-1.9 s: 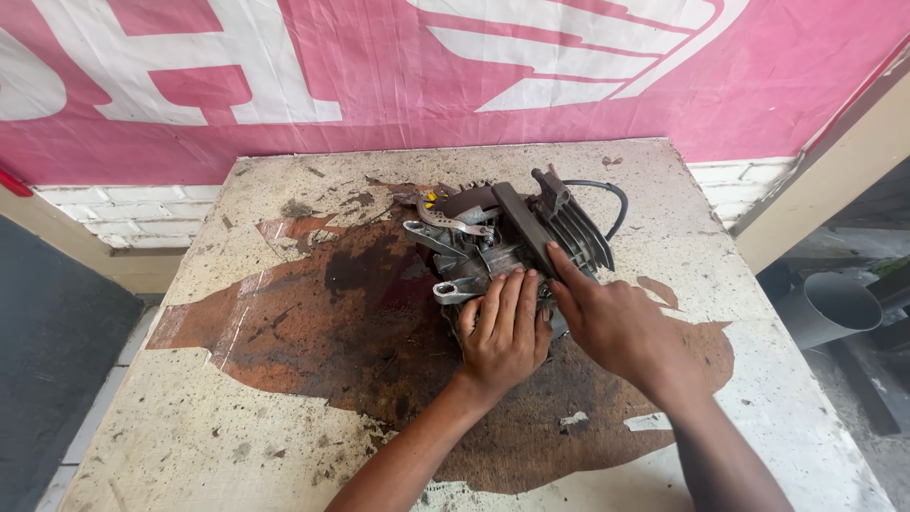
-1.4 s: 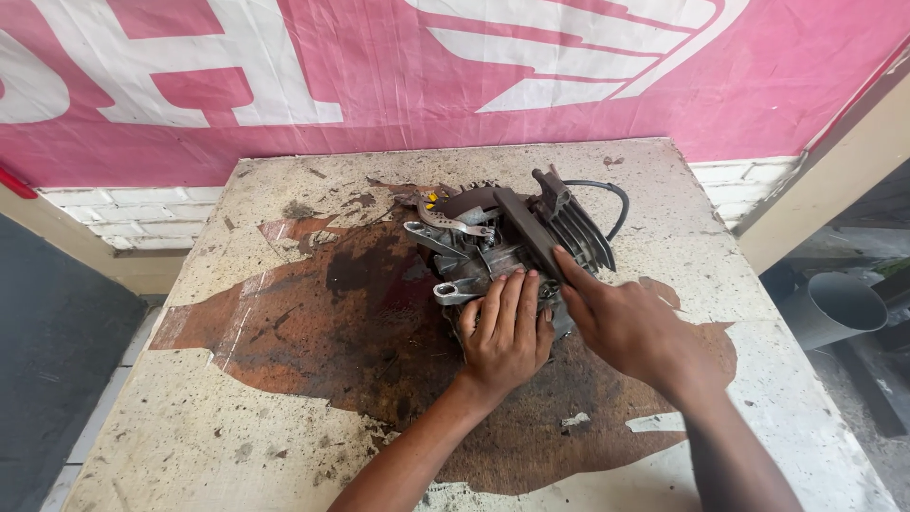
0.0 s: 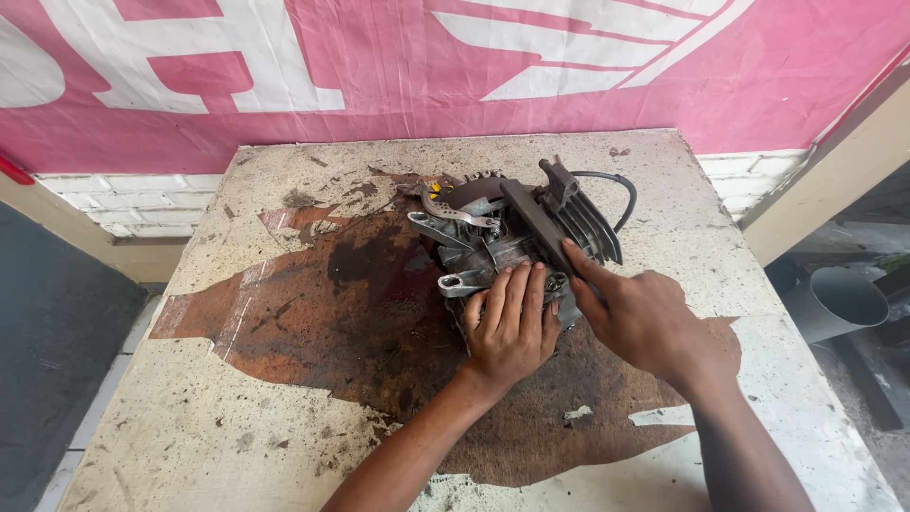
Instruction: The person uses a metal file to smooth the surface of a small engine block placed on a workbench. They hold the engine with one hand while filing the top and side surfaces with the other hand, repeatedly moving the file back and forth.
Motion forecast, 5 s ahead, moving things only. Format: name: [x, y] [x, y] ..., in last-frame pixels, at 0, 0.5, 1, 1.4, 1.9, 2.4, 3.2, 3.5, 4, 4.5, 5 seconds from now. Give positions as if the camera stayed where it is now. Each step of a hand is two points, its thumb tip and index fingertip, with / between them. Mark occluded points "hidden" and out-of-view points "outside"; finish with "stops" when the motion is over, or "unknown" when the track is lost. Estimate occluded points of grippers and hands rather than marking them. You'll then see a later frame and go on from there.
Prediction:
right hand: [578, 291]/[567, 256] [582, 299]/[568, 265] [571, 282]/[570, 250] [566, 295]/[555, 261] [552, 284]/[547, 253] [555, 286]/[549, 251] [563, 289]/[557, 255] [575, 294]/[561, 257] [571, 297]/[560, 264] [564, 289]/[557, 255] [550, 278]/[544, 245]

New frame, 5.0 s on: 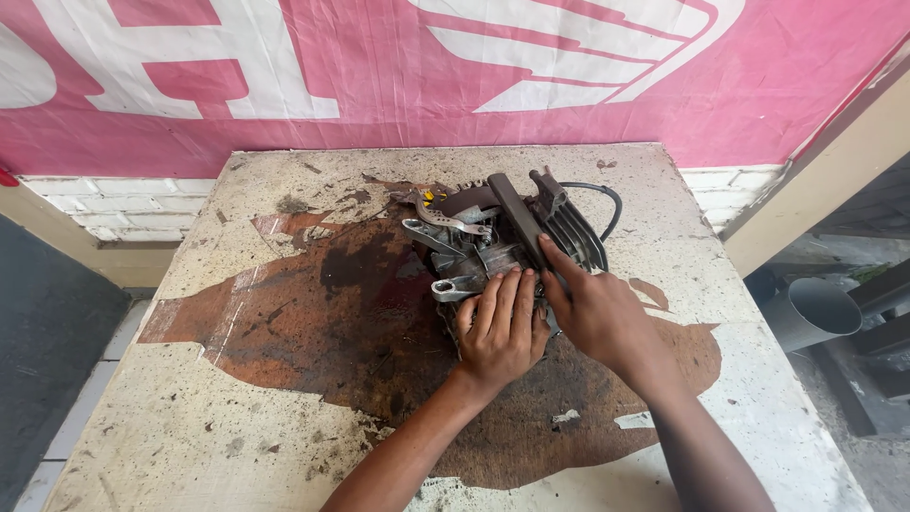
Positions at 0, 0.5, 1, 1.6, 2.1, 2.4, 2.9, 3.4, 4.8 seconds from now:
dark long-handled wire brush: [540, 243] [541, 240] [542, 244] [559, 266] [600, 249] [618, 255] [633, 252] [585, 259] [566, 258]
right hand: [541, 282]/[536, 251] [543, 283]/[537, 251] [548, 283]/[539, 255] [567, 305]/[556, 271] [617, 289]/[597, 243] [642, 295]/[621, 243] [661, 303]/[637, 250] [595, 291]/[585, 247] [575, 295]/[574, 257]

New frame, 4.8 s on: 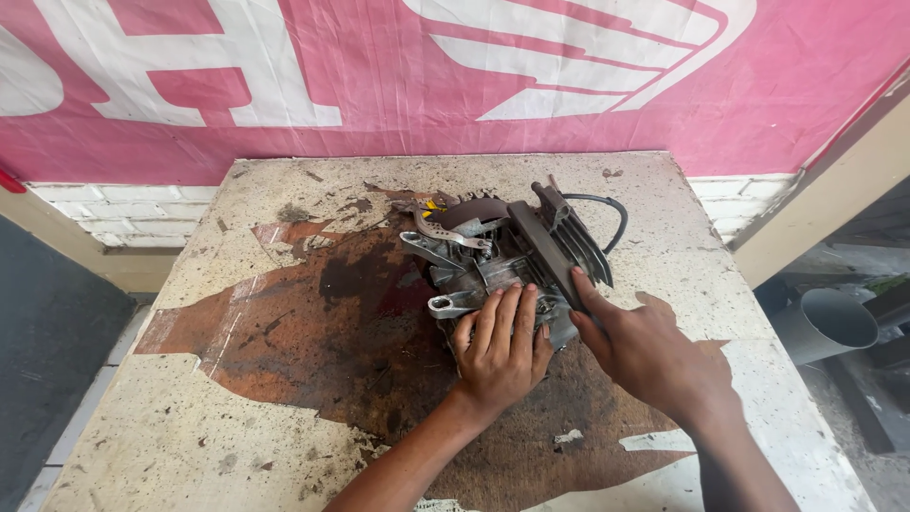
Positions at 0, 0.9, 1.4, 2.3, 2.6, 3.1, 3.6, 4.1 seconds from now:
dark long-handled wire brush: [569, 276] [553, 260] [553, 257] [652, 287] [654, 320] [631, 354] [709, 384] [644, 352]
left hand: [543, 326]/[528, 287] [539, 327]/[535, 287] [539, 326]/[535, 285] [541, 326]/[534, 287] [545, 328]/[530, 289] [546, 328]/[529, 288] [552, 330]/[527, 318] [546, 329]/[527, 338]
right hand: [578, 315]/[577, 274] [552, 306]/[558, 268] [543, 301]/[545, 262] [599, 269]/[596, 253] [602, 311]/[599, 284] [592, 329]/[605, 309] [624, 359]/[620, 317] [593, 326]/[591, 302]

